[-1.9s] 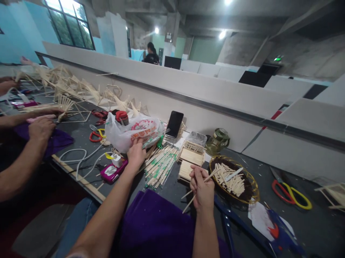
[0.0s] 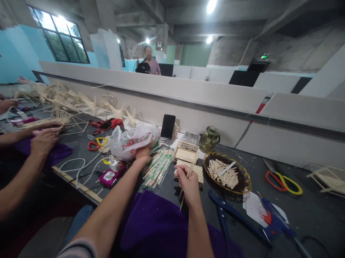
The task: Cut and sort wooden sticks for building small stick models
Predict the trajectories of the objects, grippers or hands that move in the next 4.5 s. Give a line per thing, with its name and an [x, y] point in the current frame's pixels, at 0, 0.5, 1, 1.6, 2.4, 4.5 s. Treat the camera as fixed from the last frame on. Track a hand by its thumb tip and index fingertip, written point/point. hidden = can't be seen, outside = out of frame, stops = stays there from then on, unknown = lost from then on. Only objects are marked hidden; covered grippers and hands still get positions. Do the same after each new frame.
bunch of sticks in green-printed wrappers: hidden [153, 151] [151, 153] [149, 155] [150, 154] [175, 172]
left hand: [152, 159]/[150, 147] [152, 162]/[153, 155] unknown

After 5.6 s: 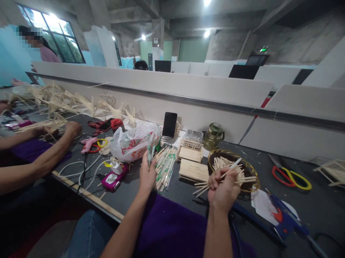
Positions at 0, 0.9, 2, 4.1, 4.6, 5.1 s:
bundle of bare wooden sticks: [222, 182] [193, 177] [191, 177] [217, 179] [241, 188] [212, 181]
bunch of sticks in green-printed wrappers: [150, 155] [166, 158] [156, 153] [185, 173] [153, 154] [166, 159]
left hand: [157, 160]/[150, 149] [165, 168]/[159, 152] [159, 162]/[156, 152] [184, 181]/[182, 162] [157, 158]/[157, 152] [164, 170]/[158, 153]
right hand: [232, 169]/[223, 172] [185, 166]/[182, 175] [184, 166]/[180, 176] [204, 164]/[202, 168] [247, 178]/[236, 178] unknown

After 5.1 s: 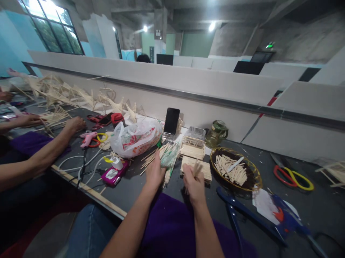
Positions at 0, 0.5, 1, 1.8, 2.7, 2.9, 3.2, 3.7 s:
bundle of bare wooden sticks: [215, 180] [192, 173] [194, 173] [198, 176] [213, 173] [216, 172] [230, 179] [208, 171]
bunch of sticks in green-printed wrappers: [167, 156] [168, 157] [161, 152] [176, 164] [186, 169] [187, 171] [187, 173] [183, 169]
left hand: [164, 167]/[159, 150] [163, 167]/[159, 149] [165, 160]/[160, 148] [184, 176]/[181, 162] [183, 177]/[182, 158] [183, 178]/[183, 159] [184, 179]/[185, 163] [182, 173]/[182, 158]

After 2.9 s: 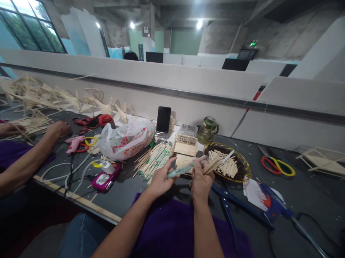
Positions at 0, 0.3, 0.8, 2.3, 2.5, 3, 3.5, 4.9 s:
bundle of bare wooden sticks: [209, 168] [222, 174] [201, 168] [203, 174] [187, 170] [189, 170] [192, 167] [187, 167]
bunch of sticks in green-printed wrappers: [181, 170] [181, 172] [177, 168] [130, 153] [134, 153] [171, 165] [166, 161] [169, 162]
left hand: [177, 177]/[177, 158] [179, 178]/[179, 161] [176, 172]/[175, 157] [152, 155]/[140, 149] [150, 153]/[148, 151] [172, 173]/[171, 157] [163, 170]/[158, 153] [175, 175]/[173, 163]
right hand: [198, 161]/[197, 164] [211, 161]/[210, 166] [188, 160]/[188, 165] [190, 162]/[191, 176] [178, 163]/[180, 179] [177, 166]/[173, 172] [181, 162]/[179, 164] [175, 166]/[176, 167]

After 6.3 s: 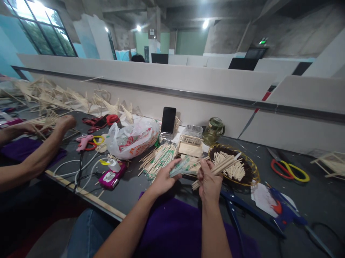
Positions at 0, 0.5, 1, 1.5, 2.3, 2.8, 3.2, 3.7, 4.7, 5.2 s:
bundle of bare wooden sticks: [214, 171] [253, 189] [240, 182] [194, 168] [191, 166] [198, 169] [192, 167] [189, 166] [183, 168] [209, 172]
bunch of sticks in green-printed wrappers: [180, 167] [167, 157] [141, 151] [172, 162] [158, 152] [173, 161] [172, 160] [172, 159] [171, 161] [179, 166]
left hand: [182, 175]/[182, 160] [169, 163]/[169, 154] [152, 153]/[149, 151] [170, 170]/[167, 155] [163, 158]/[159, 149] [182, 171]/[177, 157] [181, 170]/[177, 159] [180, 171]/[176, 160] [177, 170]/[176, 158] [182, 175]/[181, 162]
right hand: [202, 159]/[200, 163] [246, 172]/[239, 176] [236, 168]/[236, 171] [184, 163]/[189, 176] [181, 163]/[180, 171] [183, 164]/[183, 165] [179, 166]/[178, 165] [177, 167]/[177, 165] [176, 167]/[175, 169] [196, 161]/[196, 167]

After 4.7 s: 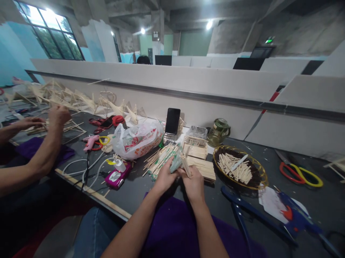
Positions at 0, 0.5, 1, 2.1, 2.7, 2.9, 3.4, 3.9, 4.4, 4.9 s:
bundle of bare wooden sticks: [188, 170] [215, 174] [236, 179] [217, 174] [203, 172] [203, 172] [202, 171] [205, 171] [198, 171] [191, 169]
bunch of sticks in green-printed wrappers: [176, 162] [184, 167] [185, 169] [173, 156] [169, 154] [159, 152] [155, 153] [179, 163] [166, 155] [173, 160]
left hand: [181, 171]/[180, 159] [187, 176]/[186, 164] [187, 179]/[189, 166] [173, 167]/[167, 153] [171, 166]/[167, 155] [167, 161]/[164, 153] [166, 159]/[162, 155] [182, 171]/[181, 170] [173, 161]/[173, 159] [182, 166]/[185, 166]
right hand: [180, 168]/[180, 171] [202, 162]/[202, 168] [220, 163]/[215, 164] [208, 164]/[207, 169] [192, 164]/[194, 177] [192, 163]/[193, 176] [190, 163]/[190, 175] [192, 164]/[193, 166] [187, 168]/[185, 170] [182, 169]/[181, 171]

